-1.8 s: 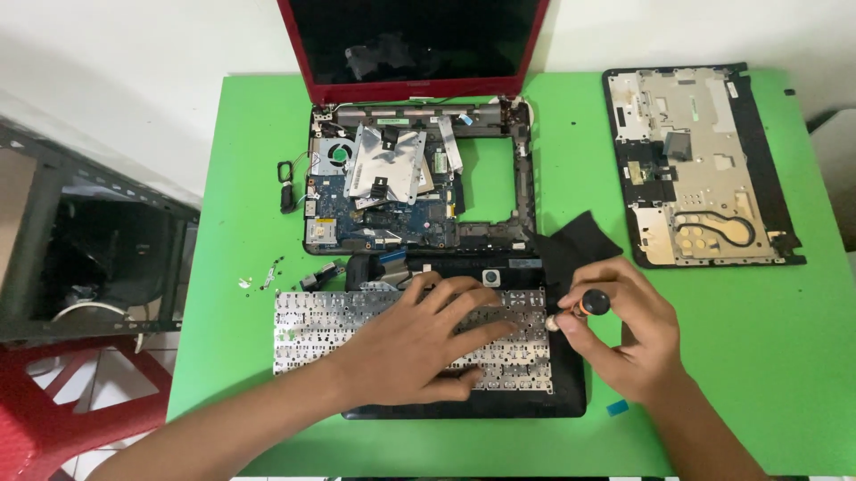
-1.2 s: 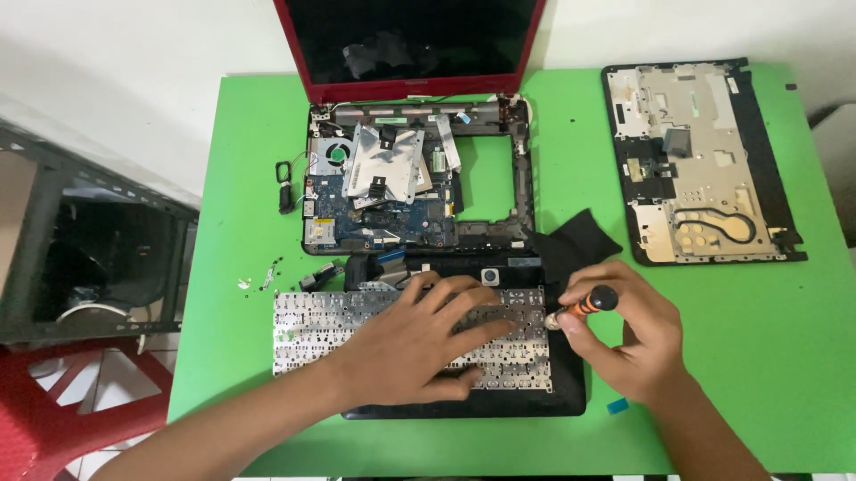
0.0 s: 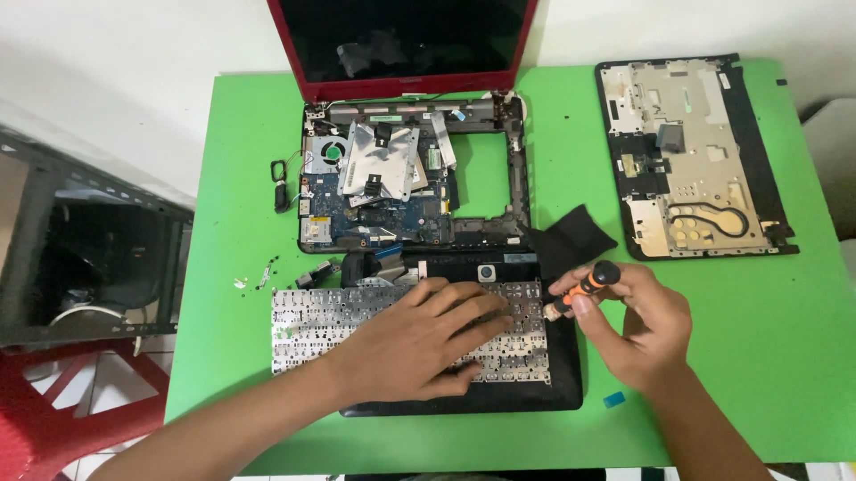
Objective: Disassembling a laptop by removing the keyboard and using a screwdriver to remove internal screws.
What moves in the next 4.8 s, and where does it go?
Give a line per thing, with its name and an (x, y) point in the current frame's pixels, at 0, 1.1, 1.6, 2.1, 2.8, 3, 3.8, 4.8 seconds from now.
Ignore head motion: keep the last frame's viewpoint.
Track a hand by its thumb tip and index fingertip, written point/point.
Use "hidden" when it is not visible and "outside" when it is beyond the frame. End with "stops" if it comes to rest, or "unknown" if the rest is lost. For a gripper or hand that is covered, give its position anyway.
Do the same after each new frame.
orange and black screwdriver: (582, 290) (565, 311) (565, 317) (575, 325) (567, 320) stops
right hand: (575, 298)/(578, 284) (558, 321)/(558, 304) (550, 324)/(561, 308) (552, 335)/(559, 320) (553, 326)/(553, 312) (562, 322)/(553, 307) (549, 332)/(556, 319) (548, 330)/(560, 308)

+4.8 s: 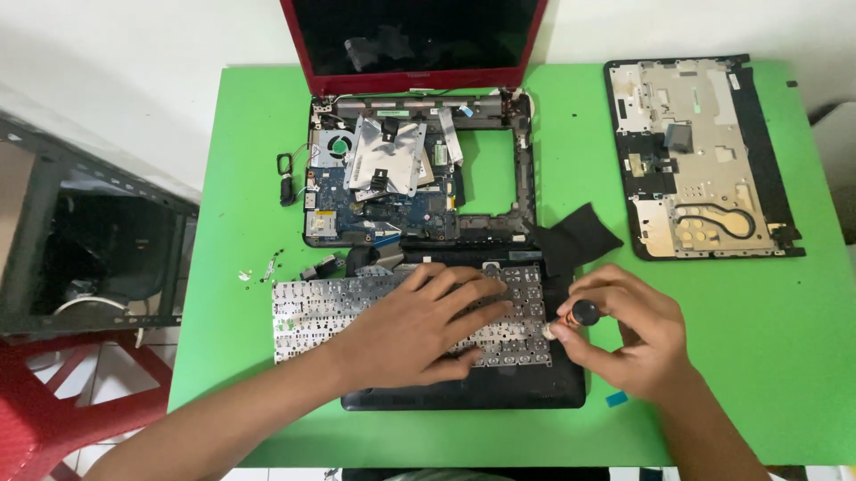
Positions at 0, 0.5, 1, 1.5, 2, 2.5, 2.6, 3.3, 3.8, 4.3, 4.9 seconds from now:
orange and black screwdriver: (571, 319) (574, 310) (573, 309) (572, 313) (577, 302) (593, 310) (587, 315) (581, 331) (584, 331) (584, 331) (575, 328)
right hand: (552, 328)/(564, 306) (568, 318)/(564, 299) (563, 322)/(569, 300) (554, 325)/(573, 287) (571, 310)/(591, 262) (582, 311)/(603, 264) (572, 318)/(591, 273) (572, 332)/(579, 301) (565, 337)/(575, 305) (555, 346)/(570, 319) (561, 343)/(570, 310)

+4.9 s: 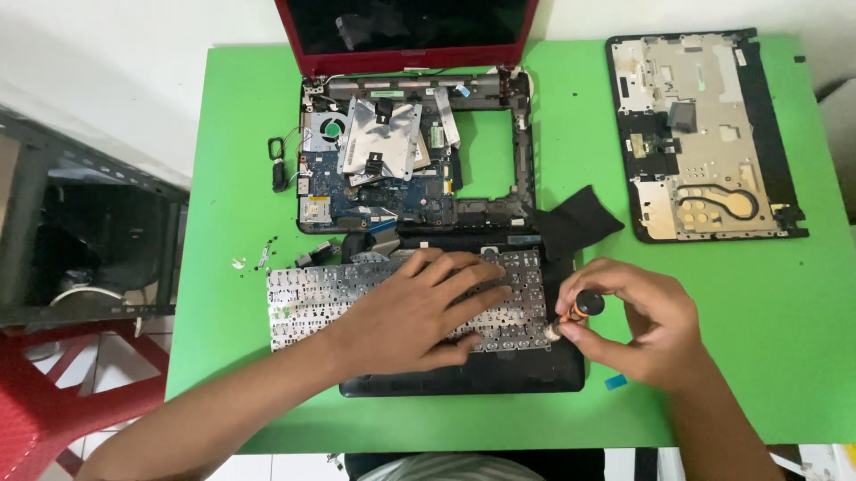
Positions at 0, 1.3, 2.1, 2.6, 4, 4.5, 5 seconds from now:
orange and black screwdriver: (575, 314) (594, 307) (566, 319) (563, 322) (565, 314) (556, 308) (557, 318)
right hand: (561, 329)/(570, 296) (582, 310)/(587, 297) (549, 332)/(549, 306) (548, 335)/(544, 303) (552, 325)/(556, 285) (554, 323)/(576, 287) (552, 330)/(580, 308)

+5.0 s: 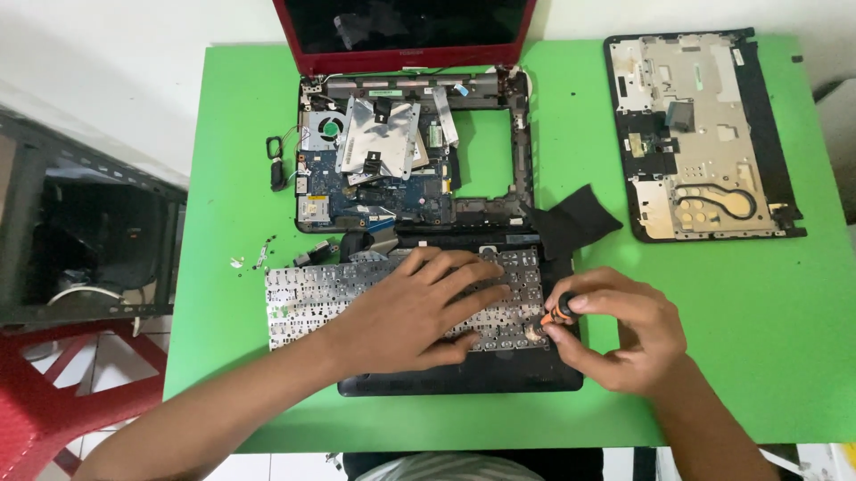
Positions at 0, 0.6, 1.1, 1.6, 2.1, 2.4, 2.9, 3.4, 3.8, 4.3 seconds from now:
orange and black screwdriver: (554, 317) (557, 328) (555, 325) (556, 325) (558, 320) (559, 316) (577, 294) (561, 302) stops
right hand: (549, 329)/(577, 307) (553, 342)/(582, 322) (554, 336)/(577, 316) (556, 344)/(583, 313) (552, 333)/(582, 307) (559, 332)/(583, 298) (570, 309)/(607, 278) (550, 317)/(587, 290) (553, 328)/(584, 292) (556, 326)/(590, 296)

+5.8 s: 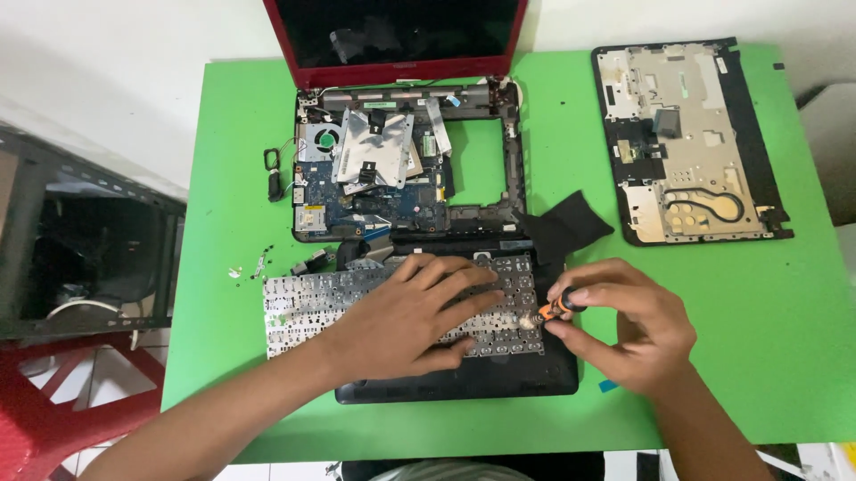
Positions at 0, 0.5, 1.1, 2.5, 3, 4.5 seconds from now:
orange and black screwdriver: (554, 309) (553, 308) (555, 310) (551, 306) (550, 307) (564, 260)
right hand: (547, 327)/(577, 298) (552, 322)/(576, 296) (550, 321)/(584, 299) (557, 312)/(575, 298) (548, 320)/(571, 300) (566, 271)/(604, 236)

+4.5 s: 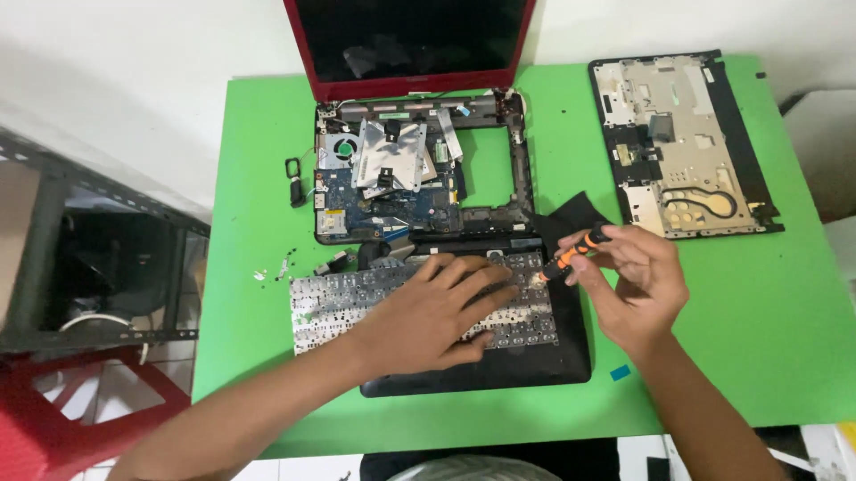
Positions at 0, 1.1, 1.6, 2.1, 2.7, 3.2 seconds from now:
orange and black screwdriver: (572, 254) (578, 251) (567, 263) (559, 268) (567, 267) (566, 265)
left hand: (492, 338)/(513, 295) (490, 344)/(514, 300) (494, 344)/(511, 291) (494, 346)/(501, 274) stops
right hand: (575, 264)/(609, 230) (585, 248)/(619, 214) (561, 262)/(588, 236) (549, 276)/(580, 247) (555, 273)/(587, 240) (567, 264)/(590, 240)

